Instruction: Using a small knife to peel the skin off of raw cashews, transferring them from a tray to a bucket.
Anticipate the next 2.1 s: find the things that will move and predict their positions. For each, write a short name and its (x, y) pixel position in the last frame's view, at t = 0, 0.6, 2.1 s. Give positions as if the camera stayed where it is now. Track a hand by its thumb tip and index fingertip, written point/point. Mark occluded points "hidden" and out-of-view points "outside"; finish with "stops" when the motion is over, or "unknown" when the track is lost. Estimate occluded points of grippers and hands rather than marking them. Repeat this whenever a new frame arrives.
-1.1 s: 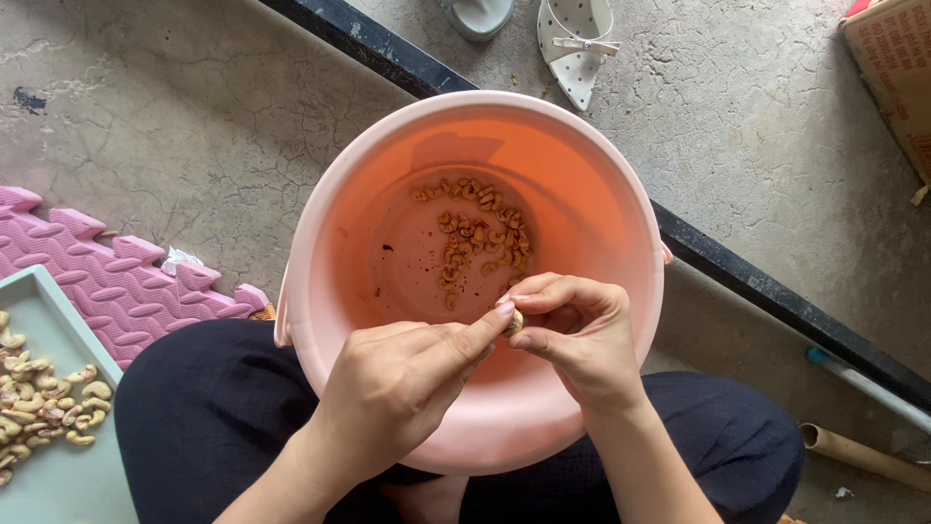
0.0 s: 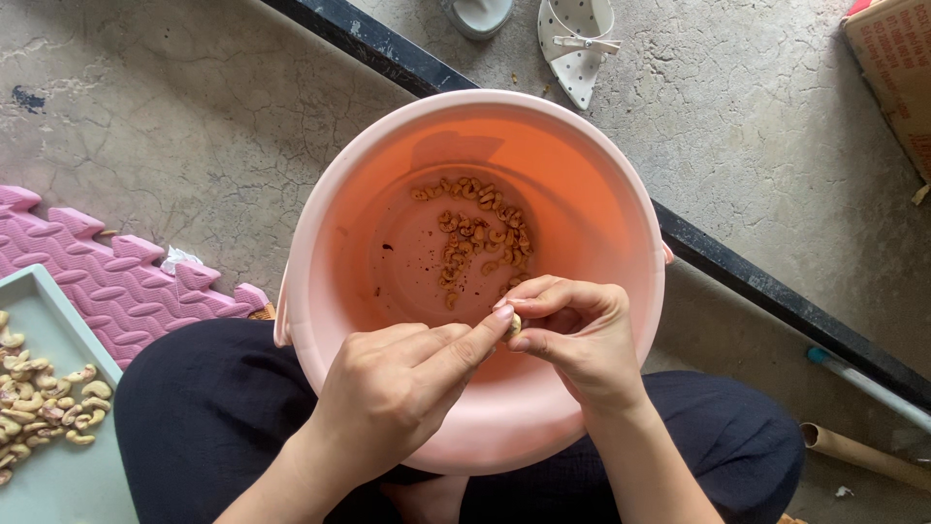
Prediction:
left hand: (472, 346)/(506, 315) (475, 349)/(505, 314) (446, 309)/(449, 295)
right hand: (512, 348)/(519, 312) (515, 347)/(518, 312) (491, 334)/(505, 278)

